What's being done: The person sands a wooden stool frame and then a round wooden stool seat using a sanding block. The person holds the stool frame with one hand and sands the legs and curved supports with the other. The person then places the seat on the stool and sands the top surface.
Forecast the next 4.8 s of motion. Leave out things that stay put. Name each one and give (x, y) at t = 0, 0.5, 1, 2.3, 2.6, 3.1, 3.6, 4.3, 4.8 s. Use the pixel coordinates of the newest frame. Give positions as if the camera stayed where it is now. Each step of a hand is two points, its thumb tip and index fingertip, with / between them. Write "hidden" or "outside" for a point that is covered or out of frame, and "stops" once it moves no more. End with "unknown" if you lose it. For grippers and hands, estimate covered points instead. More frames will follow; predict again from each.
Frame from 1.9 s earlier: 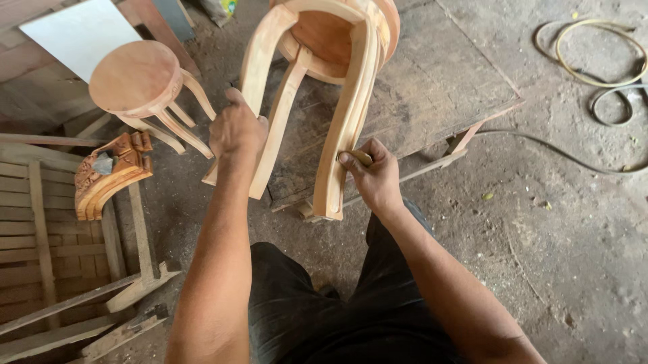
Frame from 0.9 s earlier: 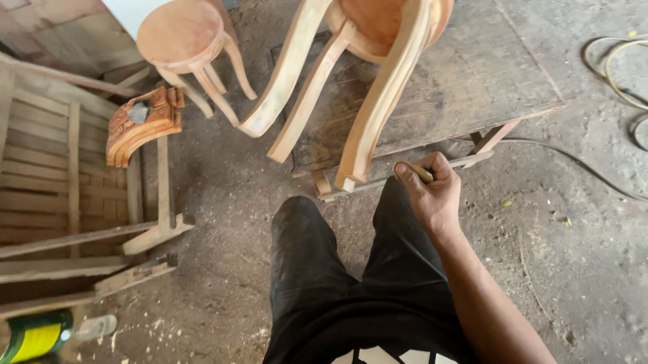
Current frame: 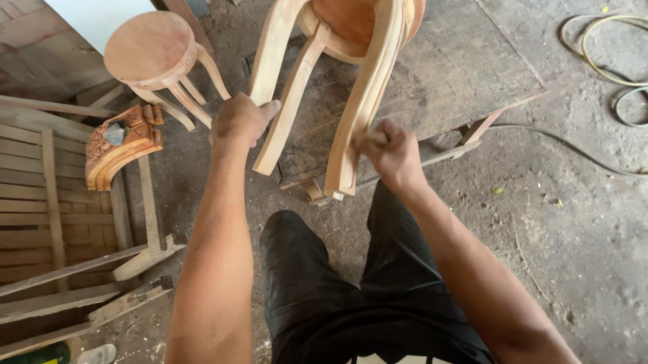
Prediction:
folded piece of sandpaper: (375, 139) (368, 182) (377, 120) (416, 1) (415, 12) (375, 134) (370, 180) (372, 169) (377, 146)
left hand: (277, 105)/(259, 120) (277, 102)/(258, 110) (276, 105)/(258, 115) (273, 107)/(251, 121) (273, 108)/(251, 118) (275, 102)/(253, 118) (275, 101)/(241, 107) stops
right hand: (356, 155)/(362, 164) (354, 166)/(366, 176) (364, 125)/(372, 137) (413, 13)/(411, 17) (410, 16)/(407, 31) (359, 137)/(362, 141) (355, 163)/(362, 168) (358, 151)/(365, 156) (360, 146)/(364, 151)

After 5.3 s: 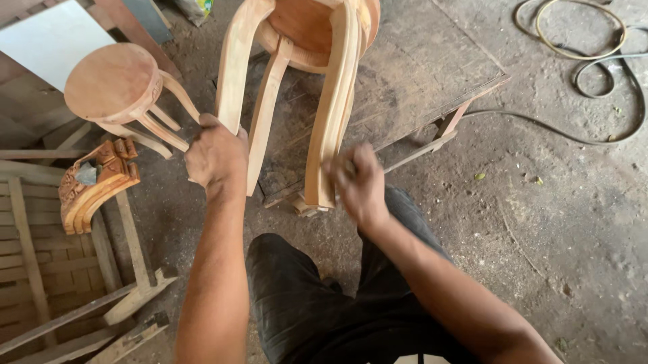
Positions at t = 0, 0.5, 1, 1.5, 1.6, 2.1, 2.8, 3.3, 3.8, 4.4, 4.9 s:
tall wooden stool with long curved legs: (292, 79) (294, 82) (292, 82) (302, 76) (302, 76) (302, 76) (302, 76) (302, 76) (306, 57) (300, 62) (299, 67)
folded piece of sandpaper: (345, 167) (336, 182) (351, 204) (362, 237) (361, 241) (349, 250) (372, 247) (388, 126) (361, 155) (366, 21) (383, 119)
left hand: (240, 129)/(212, 133) (243, 129)/(214, 132) (240, 128)/(212, 132) (318, 212)/(305, 208) (346, 237)/(339, 240) (338, 246)/(341, 245) (370, 252)/(359, 252) (311, 167)/(307, 167) (330, 130)/(328, 151) (332, 144)/(326, 167) (320, 149)/(313, 152)
right hand: (328, 166)/(337, 172) (319, 186)/(331, 186) (334, 202)/(342, 202) (355, 218)/(352, 213) (351, 223)/(349, 220) (358, 253)/(340, 232) (356, 273)/(351, 221) (380, 129)/(368, 133) (361, 135)/(351, 132) (366, 13)/(366, 37) (370, 114)/(360, 121)

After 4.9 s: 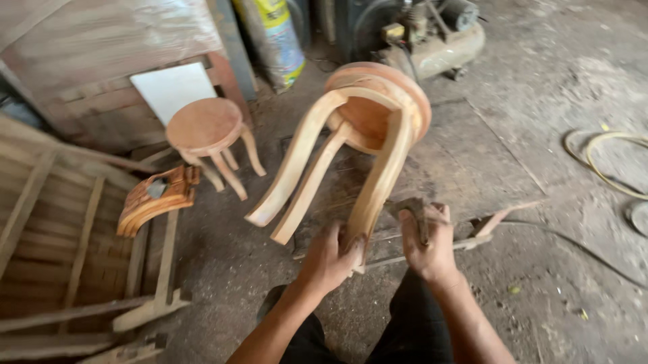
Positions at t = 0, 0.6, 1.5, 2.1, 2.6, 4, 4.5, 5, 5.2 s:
tall wooden stool with long curved legs: (349, 157) (355, 169) (346, 158) (353, 166) (349, 167) (337, 170) (318, 168) (324, 167) (323, 168)
folded piece of sandpaper: (413, 215) (272, 218) (422, 249) (396, 184) (315, 137) (448, 160) (404, 119) (400, 107) (392, 98)
left hand: (353, 228)/(345, 227) (279, 217)/(267, 212) (370, 212)/(338, 183) (319, 163)/(291, 144) (302, 172)/(288, 164) (336, 173)/(344, 136) (338, 128)/(342, 121) stops
right hand: (402, 208)/(392, 211) (273, 207)/(284, 202) (416, 247)/(411, 250) (388, 183)/(381, 177) (308, 144)/(308, 134) (445, 168)/(440, 159) (395, 125)/(395, 119) (393, 114)/(391, 106) (390, 106)/(393, 105)

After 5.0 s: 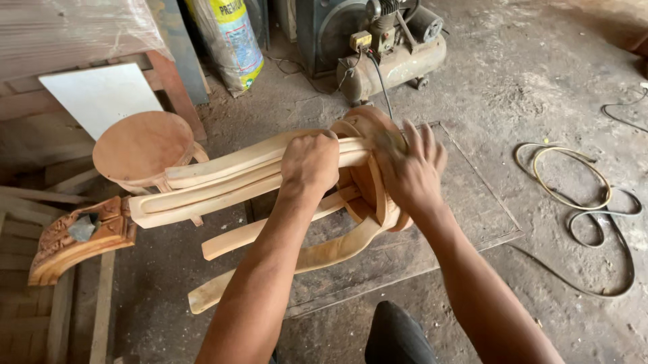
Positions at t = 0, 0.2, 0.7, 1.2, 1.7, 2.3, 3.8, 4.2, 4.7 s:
tall wooden stool with long curved legs: (299, 198) (298, 200) (297, 201) (294, 204) (300, 209) (299, 237) (316, 232) (307, 242) (309, 243)
folded piece of sandpaper: (388, 140) (378, 127) (411, 190) (397, 173) (403, 200) (423, 206) (427, 236) (418, 241) (455, 229)
left hand: (321, 161)/(324, 153) (323, 162)/(327, 154) (326, 162)/(328, 155) (322, 167)/(324, 160) (332, 180)/(332, 176) (355, 211)/(347, 203) (368, 199)/(362, 188) (369, 208)/(361, 196) (372, 215)/(365, 196)
right hand: (382, 148)/(377, 135) (377, 136)/(377, 132) (407, 194)/(401, 174) (388, 180)/(391, 160) (407, 207)/(404, 176) (414, 208)/(416, 186) (421, 232)/(418, 215) (416, 240)/(408, 231) (446, 228)/(448, 215)

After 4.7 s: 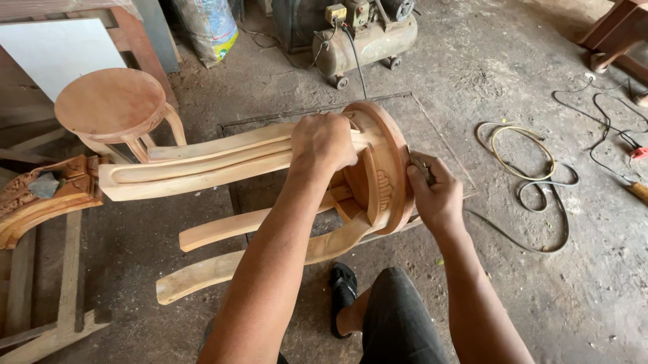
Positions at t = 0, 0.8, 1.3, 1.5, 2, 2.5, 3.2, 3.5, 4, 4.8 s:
folded piece of sandpaper: (421, 168) (408, 157) (379, 149) (371, 140) (386, 150) (373, 144) (381, 153) (375, 142) (366, 134) (392, 117)
left hand: (347, 158)/(340, 141) (344, 145)/(341, 144) (344, 140)/(342, 142) (343, 140)/(342, 146) (344, 139)/(346, 141) (347, 139)/(344, 144) (344, 136)/(341, 142) (349, 135)/(344, 140) (350, 136)/(344, 143) (350, 145)/(349, 145)
right hand: (414, 167)/(415, 156) (397, 155)/(401, 144) (377, 142)/(387, 150) (375, 138)/(383, 145) (386, 144)/(389, 148) (379, 144)/(383, 151) (384, 144)/(384, 149) (376, 135)/(379, 146) (372, 136)/(376, 145) (393, 126)/(406, 126)

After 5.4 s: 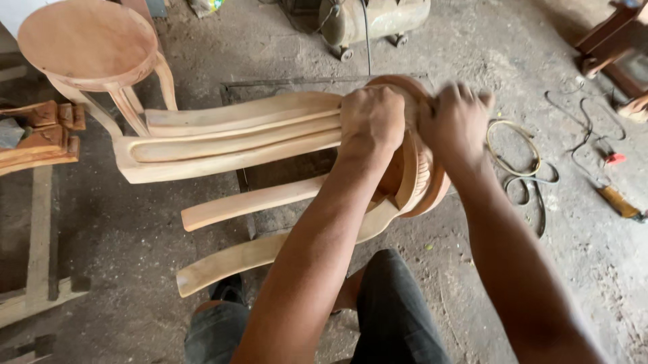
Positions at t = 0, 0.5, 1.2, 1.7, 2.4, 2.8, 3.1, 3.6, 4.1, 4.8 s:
tall wooden stool with long curved legs: (312, 170) (313, 170) (313, 159) (325, 168) (331, 159) (329, 161) (330, 160) (320, 161) (321, 163) (313, 159)
folded piece of sandpaper: (431, 105) (426, 224) (435, 190) (441, 216) (445, 191) (443, 174) (449, 187) (444, 150) (434, 200) (433, 187)
left hand: (388, 114)/(381, 123) (387, 116)/(381, 115) (376, 130)/(364, 104) (380, 130)/(363, 106) (384, 126)/(368, 100) (382, 126)/(366, 100) (383, 126)/(365, 101) (377, 127)/(360, 102) stops
right hand: (431, 101)/(439, 105) (430, 214)/(433, 221) (440, 180)/(433, 170) (436, 211)/(436, 199) (443, 177)/(446, 183) (437, 164)/(442, 177) (447, 173)/(452, 188) (436, 147)/(444, 160) (432, 170)/(437, 182) (430, 170)/(437, 189)

